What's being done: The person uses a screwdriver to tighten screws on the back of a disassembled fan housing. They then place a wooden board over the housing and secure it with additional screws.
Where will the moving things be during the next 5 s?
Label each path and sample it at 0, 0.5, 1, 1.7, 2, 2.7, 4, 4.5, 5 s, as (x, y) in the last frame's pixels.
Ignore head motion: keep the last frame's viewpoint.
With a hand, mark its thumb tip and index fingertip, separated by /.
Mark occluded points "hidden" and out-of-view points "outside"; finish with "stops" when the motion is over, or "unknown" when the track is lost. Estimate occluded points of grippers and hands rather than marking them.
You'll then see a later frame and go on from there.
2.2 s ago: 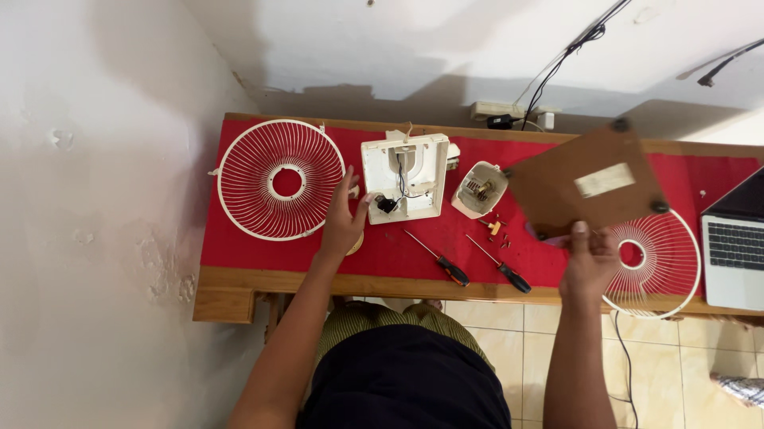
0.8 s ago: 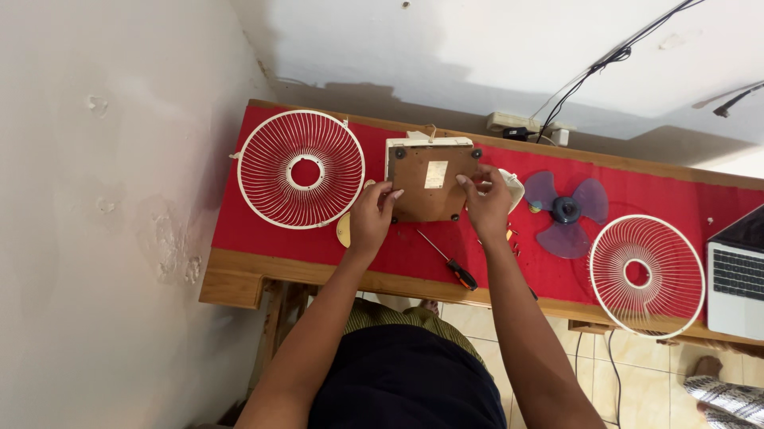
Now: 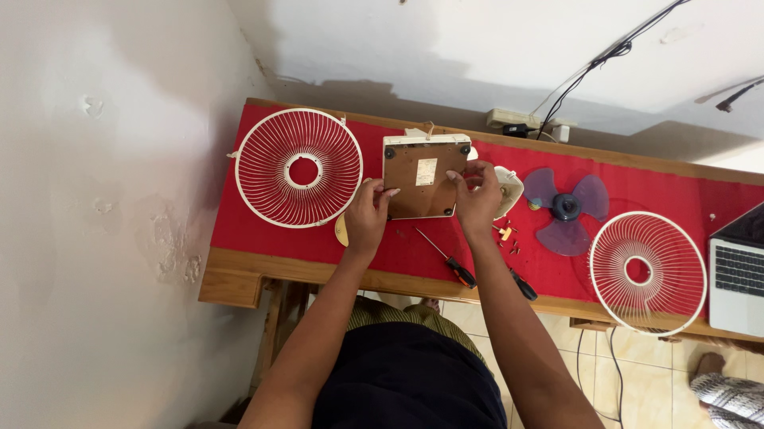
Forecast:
left hand: (393, 191)/(383, 183) (395, 189)/(384, 183) (396, 187)/(382, 178) (393, 187)/(377, 159) (392, 186)/(379, 159) (393, 171)/(376, 152) (399, 202)/(383, 162) stops
right hand: (449, 173)/(467, 166) (450, 172)/(468, 166) (446, 172)/(471, 163) (453, 162)/(454, 148) (450, 163)/(452, 148) (447, 160)/(449, 145) (542, 211)/(550, 201) (514, 254)/(520, 251) (518, 253)/(528, 244)

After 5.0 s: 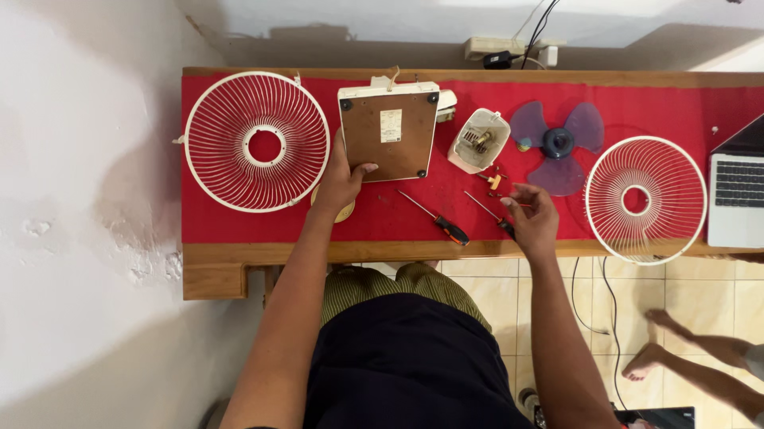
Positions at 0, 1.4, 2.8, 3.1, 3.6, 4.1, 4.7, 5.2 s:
screwdriver with black and orange handle: (498, 219) (498, 219) (498, 219) (498, 219) (498, 219) (497, 220) (492, 221) (419, 209)
right hand: (507, 201)/(517, 190) (399, 160)/(411, 145) (394, 152)/(403, 150) (395, 156)/(401, 153) (489, 205)/(498, 199) (483, 242)/(502, 223) (498, 232)/(505, 216) (416, 218)/(424, 201)

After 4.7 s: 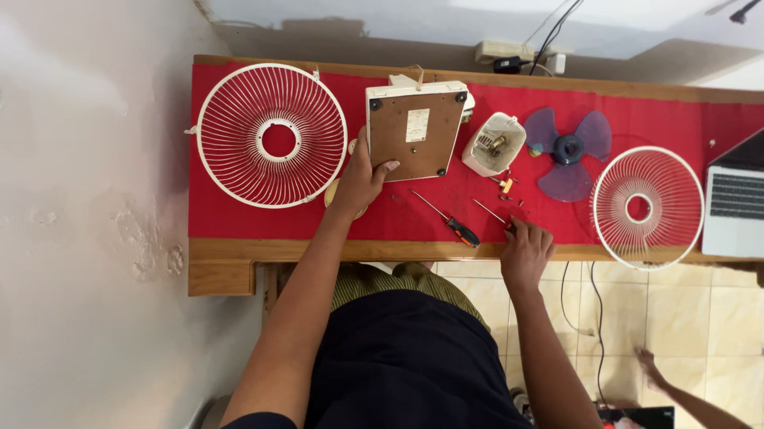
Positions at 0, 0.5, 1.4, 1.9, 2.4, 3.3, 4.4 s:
screwdriver with black and orange handle: (504, 222) (436, 209) (426, 209) (427, 206) (423, 201) stops
right hand: (508, 232)/(516, 216) (435, 216)/(443, 199) (438, 204)/(426, 202) (443, 196)/(429, 202) (423, 205)/(429, 195) (433, 204)/(440, 196) (440, 192)/(435, 205)

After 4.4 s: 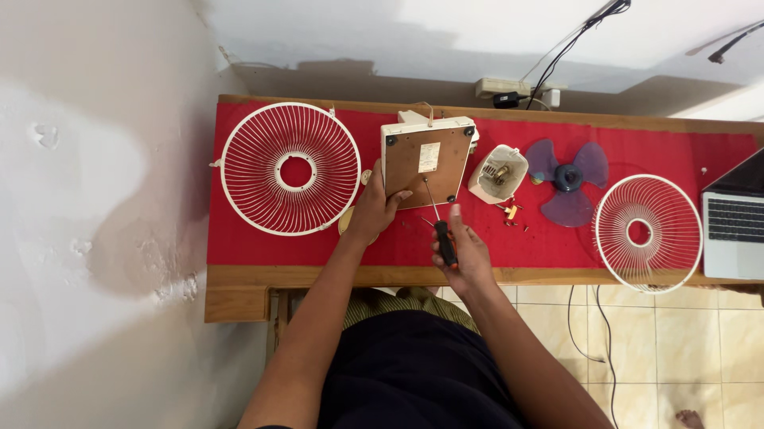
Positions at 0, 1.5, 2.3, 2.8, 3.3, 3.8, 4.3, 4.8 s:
left hand: (409, 191)/(381, 158) (412, 203)/(413, 175) (418, 259)/(415, 227) (418, 258)/(417, 225) (413, 209)/(404, 178) (410, 194)/(416, 122) stops
right hand: (453, 217)/(448, 230) (444, 241)/(455, 237) (446, 232)/(438, 238) (442, 230)/(451, 233) (438, 234)/(452, 232) (437, 227)/(451, 228) (438, 227)/(445, 227) (440, 219)/(440, 220)

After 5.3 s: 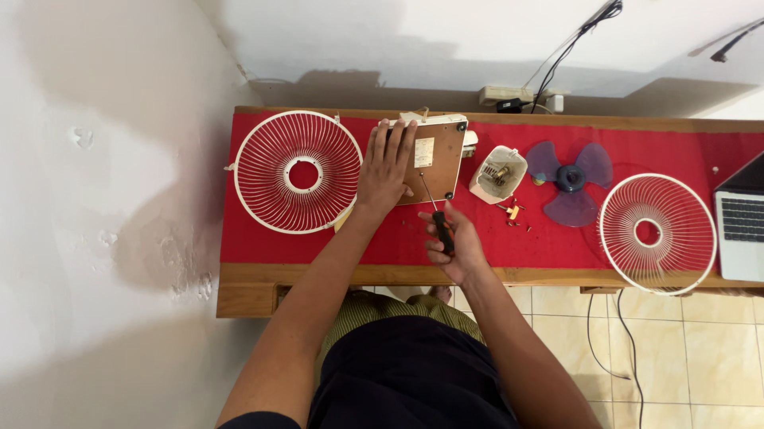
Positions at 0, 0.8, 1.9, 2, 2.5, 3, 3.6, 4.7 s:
screwdriver with black and orange handle: (438, 214) (440, 215) (441, 216) (439, 218) (438, 214) (437, 214) (436, 213) (542, 238)
right hand: (447, 207)/(425, 218) (441, 220)/(443, 223) (438, 218)/(438, 220) (438, 218)/(445, 214) (443, 211)/(441, 212) (444, 206)/(430, 212) (442, 204)/(425, 204) (521, 238)/(530, 234)

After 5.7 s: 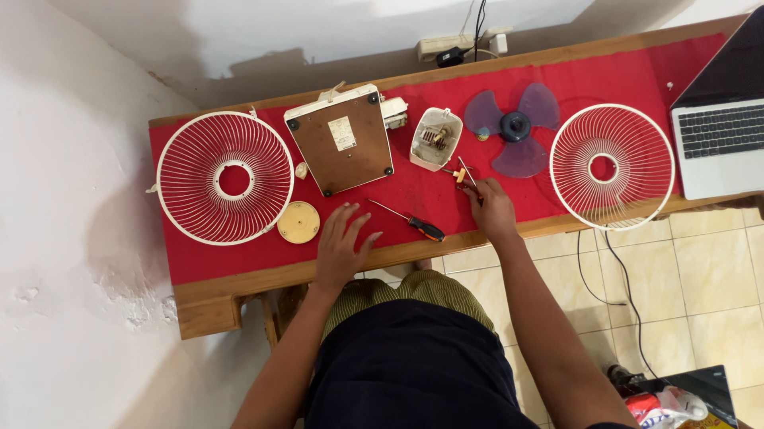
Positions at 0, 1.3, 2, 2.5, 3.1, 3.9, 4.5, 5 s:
brown wooden board with label and black feet: (343, 143) (343, 143) (343, 143) (352, 150) stops
white plastic fan base housing: (332, 100) (332, 100) (332, 100) (347, 96) (356, 97) stops
screwdriver with black and orange handle: (474, 185) (407, 182) (402, 174) (392, 118) (386, 110) (388, 112) (388, 113) (402, 154)
small metal screw: hidden (363, 191) (343, 175) hidden hidden hidden hidden hidden
left hand: (377, 234)/(366, 215) (357, 196)/(347, 168) (343, 183)/(341, 169) (328, 128)/(326, 123) (335, 124)/(332, 119) (335, 126)/(331, 121) (333, 128)/(330, 125) (338, 130)/(335, 128)
right hand: (467, 191)/(468, 183) (377, 189)/(375, 163) (376, 176)/(374, 157) (359, 123)/(368, 111) (349, 114)/(361, 111) (350, 111)/(363, 109) (353, 114)/(367, 114) (406, 170)/(399, 147)

